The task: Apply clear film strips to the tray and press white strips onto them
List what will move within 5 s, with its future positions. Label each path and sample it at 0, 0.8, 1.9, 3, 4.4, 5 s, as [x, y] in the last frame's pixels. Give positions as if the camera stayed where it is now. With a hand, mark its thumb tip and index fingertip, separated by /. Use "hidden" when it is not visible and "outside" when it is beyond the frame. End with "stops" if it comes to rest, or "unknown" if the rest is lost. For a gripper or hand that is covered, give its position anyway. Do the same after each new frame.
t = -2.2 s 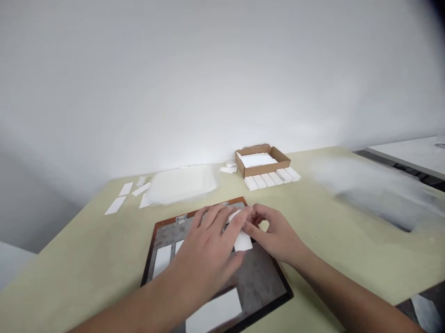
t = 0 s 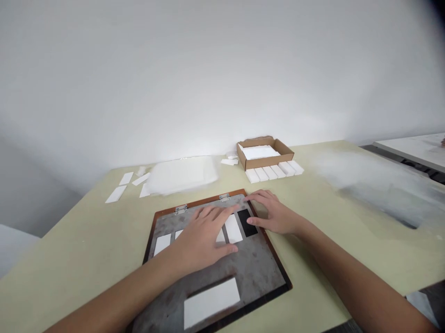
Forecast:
left hand: [235, 247]/[239, 208] [232, 240]/[236, 208] [231, 246]/[233, 240] [213, 249]/[220, 226] [187, 251]/[194, 243] [191, 253]/[198, 249]
right hand: [248, 221]/[244, 202] [243, 244]/[234, 212] [247, 229]/[237, 223] [247, 227]/[236, 221] stops

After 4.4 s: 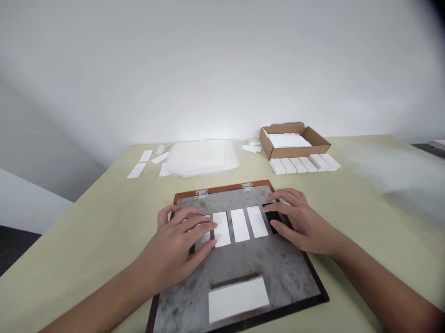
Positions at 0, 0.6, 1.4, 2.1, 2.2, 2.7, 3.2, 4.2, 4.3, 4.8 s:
slotted metal lid: [234, 254] [234, 254] [236, 253] [229, 224] [211, 225] [207, 146] [209, 147] [201, 147] stops
clear film strip: hidden hidden hidden [182, 253] [182, 253] [182, 253] [182, 253] [186, 243] stops
left hand: [209, 238]/[216, 230] [214, 241]/[220, 238] [231, 316]/[231, 293] [226, 268]/[220, 255] [222, 234]/[217, 228] [182, 91]/[187, 89] [160, 269]/[172, 250] unknown
right hand: [276, 221]/[265, 215] [276, 220]/[265, 213] [251, 308]/[239, 300] [253, 247]/[260, 261] [245, 213]/[259, 220] [224, 126]/[226, 104] [219, 120]/[223, 105] [175, 253]/[179, 233] [177, 248]/[178, 232] [173, 254]/[172, 223]

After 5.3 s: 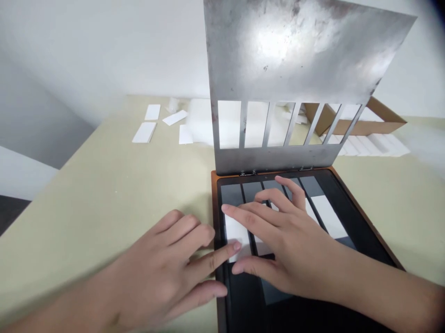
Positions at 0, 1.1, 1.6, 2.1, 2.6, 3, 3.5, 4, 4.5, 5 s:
left hand: [221, 278]/[239, 247] [224, 316]/[234, 272] [221, 286]/[237, 254] outside/[246, 277] [232, 304]/[246, 257] [230, 300]/[248, 257] [226, 295]/[248, 258] [220, 281]/[240, 254] [222, 281]/[241, 256] [252, 281]/[246, 268]
right hand: [233, 267]/[225, 211] [237, 232]/[224, 210] [233, 249]/[220, 211] [232, 227]/[218, 214] [233, 219]/[226, 191] [236, 221]/[233, 212] [242, 224]/[237, 232] [247, 226]/[237, 231] [243, 250]/[255, 261] [284, 214]/[278, 222]

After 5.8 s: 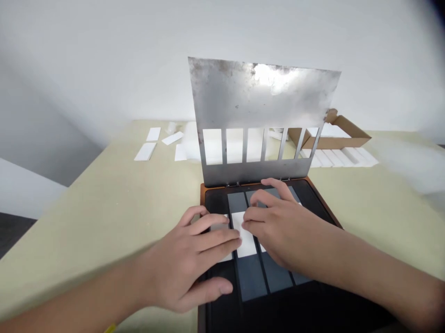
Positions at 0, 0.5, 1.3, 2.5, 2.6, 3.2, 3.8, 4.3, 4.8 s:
clear film strip: [245, 243] [244, 245] [245, 233] stops
left hand: [229, 282]/[245, 246] [229, 270]/[246, 245] [237, 328]/[256, 267] [238, 332]/[257, 273] [239, 325]/[258, 266] [232, 292]/[252, 258] [227, 279]/[245, 246] [226, 311]/[246, 262] [238, 296]/[256, 257]
right hand: [262, 233]/[256, 238] [244, 285]/[223, 214] [255, 221]/[225, 211] [235, 240]/[221, 214] [236, 236]/[221, 214] [257, 224]/[223, 214] [247, 241]/[223, 214] [240, 244]/[220, 214] [252, 224]/[221, 215]

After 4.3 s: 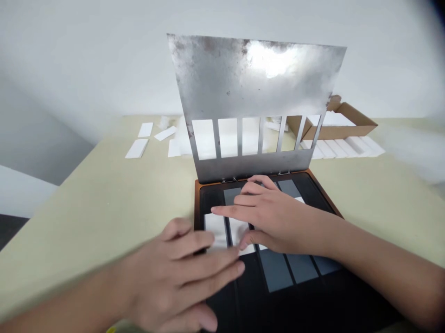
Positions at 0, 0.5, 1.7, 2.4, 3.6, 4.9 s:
left hand: [220, 317]/[242, 262] [233, 299]/[253, 257] [223, 290]/[242, 246] [232, 298]/[248, 249] [223, 260]/[241, 244] [253, 249]/[244, 254]
right hand: [237, 243]/[215, 213] [249, 222]/[216, 213] [240, 242]/[214, 215] [250, 224]/[215, 216] [247, 220]/[249, 228] [285, 221]/[268, 220]

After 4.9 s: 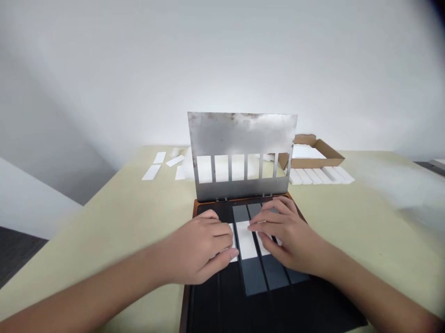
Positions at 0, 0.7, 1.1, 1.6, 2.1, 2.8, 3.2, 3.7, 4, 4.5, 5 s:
clear film strip: [248, 248] [248, 248] [248, 248] [248, 236] stops
left hand: [233, 252]/[228, 259] [234, 256]/[246, 240] [232, 251]/[245, 240] [238, 279]/[249, 266] [242, 283]/[249, 252] [243, 291]/[258, 269] [246, 287]/[260, 260] [245, 280]/[257, 252] [243, 272]/[250, 246] [241, 284]/[255, 264] [243, 280]/[253, 252]
right hand: [261, 233]/[249, 233] [263, 236]/[248, 227] [252, 259]/[245, 231] [248, 257]/[242, 226] [252, 241]/[241, 220] [249, 244]/[240, 219] [248, 239]/[241, 221] [260, 233]/[241, 221] [253, 255]/[241, 221] [251, 239]/[240, 222] [250, 236]/[239, 221]

